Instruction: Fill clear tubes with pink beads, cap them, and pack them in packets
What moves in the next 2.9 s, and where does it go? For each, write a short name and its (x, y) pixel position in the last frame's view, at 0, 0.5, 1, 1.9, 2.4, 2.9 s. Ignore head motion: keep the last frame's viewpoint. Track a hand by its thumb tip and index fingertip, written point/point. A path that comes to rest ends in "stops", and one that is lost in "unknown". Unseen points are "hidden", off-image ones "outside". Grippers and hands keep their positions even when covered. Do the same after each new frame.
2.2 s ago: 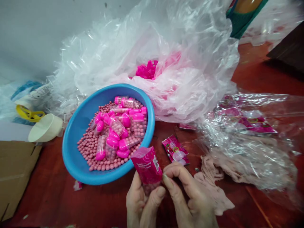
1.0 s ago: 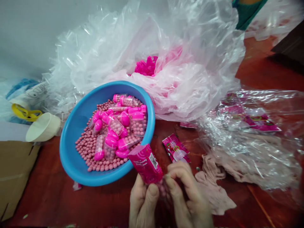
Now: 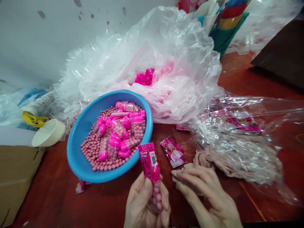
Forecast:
pink printed plastic sleeve packet: (150, 161) (154, 171) (152, 166) (174, 164) (176, 161) (173, 161)
clear bead-filled tube with pink cap: (156, 192) (157, 194) (160, 192) (168, 188) (166, 180) (168, 181)
left hand: (151, 177)/(161, 180) (156, 187)/(151, 171) (157, 181)/(153, 170) (163, 179)/(166, 174) (162, 171)/(160, 169) (158, 171)/(164, 176)
right hand: (181, 182)/(177, 177) (170, 181)/(167, 186) (170, 176)/(166, 188) (170, 159)/(166, 154) (169, 170)/(160, 165) (169, 169)/(162, 172)

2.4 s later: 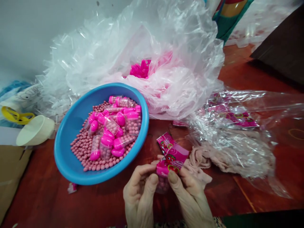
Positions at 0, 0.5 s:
left hand: (159, 171)/(157, 169) (154, 171)/(160, 176)
right hand: (166, 169)/(156, 163) (166, 167)/(159, 170)

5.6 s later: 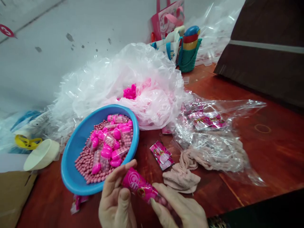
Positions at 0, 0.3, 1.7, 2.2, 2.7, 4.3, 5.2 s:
pink printed plastic sleeve packet: (139, 185) (143, 185) (122, 197) (130, 188) (143, 182) (141, 174) (137, 173)
clear bead-filled tube with pink cap: hidden (159, 198) (164, 189) (166, 189) (167, 189) hidden hidden
left hand: (126, 183)/(124, 168) (137, 183)/(134, 183) (116, 187)/(115, 187) (123, 180)/(120, 185) (130, 174)/(137, 178) (152, 181)/(155, 177) (151, 176)/(154, 176)

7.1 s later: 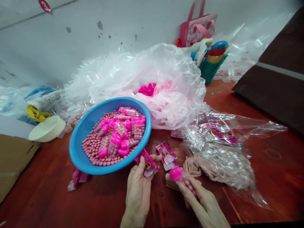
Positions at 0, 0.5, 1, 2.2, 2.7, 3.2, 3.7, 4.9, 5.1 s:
pink printed plastic sleeve packet: (147, 163) (141, 173) (153, 174) (155, 201) (146, 192) (150, 199) (150, 195) (141, 189) (135, 190)
clear bead-filled tube with pink cap: (182, 180) hidden hidden (144, 179) (144, 179) (144, 179) (144, 179) (144, 179) (150, 182)
left hand: (145, 154)/(151, 156) (138, 160)/(144, 160) (146, 164)/(157, 164) (153, 193)/(154, 186) (147, 189)/(148, 191) (149, 191)/(150, 191) (148, 184)/(149, 188) (142, 183)/(139, 181) (137, 180)/(134, 178)
right hand: (179, 184)/(177, 186) (157, 185)/(162, 179) (162, 186)/(161, 174) (165, 193)/(157, 192) (177, 187)/(171, 179) (160, 205)/(165, 217) (173, 214)/(177, 223) (164, 198)/(165, 204) (155, 188)/(158, 180)

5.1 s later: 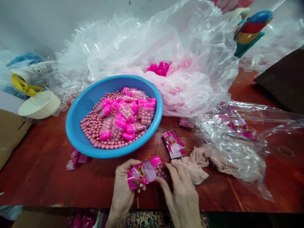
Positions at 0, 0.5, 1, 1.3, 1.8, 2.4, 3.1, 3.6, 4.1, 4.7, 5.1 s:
pink printed plastic sleeve packet: (142, 175) (146, 177) (153, 184) (156, 187) (157, 194) (155, 187) (127, 165) (153, 169) (159, 178) (154, 173) (155, 174)
clear bead-filled tube with pink cap: (160, 169) (177, 176) (181, 185) (182, 189) (183, 191) (177, 186) (175, 181) (189, 168) (182, 168) (171, 182) (173, 185)
left hand: (144, 166)/(140, 164) (147, 172)/(146, 167) (156, 176)/(157, 173) (157, 179)/(160, 176) (168, 190)/(169, 176) (162, 179)/(166, 176) (137, 173)/(158, 169) (154, 180)/(162, 195) (155, 197)/(167, 209) (154, 174)/(155, 164) (153, 166)/(154, 163)
right hand: (162, 175)/(164, 167) (175, 181)/(173, 168) (177, 191)/(174, 177) (183, 189)/(178, 178) (183, 185)/(178, 180) (177, 184)/(173, 178) (172, 184)/(173, 174) (193, 172)/(191, 163) (185, 167)/(179, 163) (170, 184)/(165, 179) (176, 185)/(172, 179)

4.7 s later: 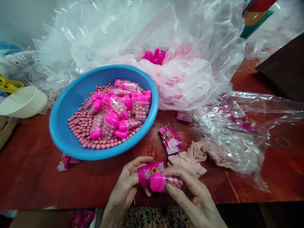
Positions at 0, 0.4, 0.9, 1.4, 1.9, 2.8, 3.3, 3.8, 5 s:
pink printed plastic sleeve packet: (150, 172) (150, 173) (152, 172) (158, 177) (154, 165) (147, 160) (151, 159) (163, 163) (160, 160)
clear bead-filled tube with pink cap: (167, 183) (170, 185) (179, 174) (182, 183) (175, 176) (163, 177) (164, 179) (168, 185) hidden
left hand: (149, 173)/(151, 162) (149, 165)/(150, 161) (151, 165)/(151, 162) (153, 168)/(153, 164) (152, 170)/(154, 165) (158, 166)/(162, 170) (162, 166)/(161, 172) (169, 174)/(165, 175) (163, 167)/(167, 167)
right hand: (167, 183)/(161, 178) (173, 184)/(169, 177) (180, 174)/(176, 166) (178, 177)/(172, 172) (173, 175)/(170, 166) (162, 180)/(164, 162) (164, 183)/(166, 160) (171, 189)/(173, 164) unknown

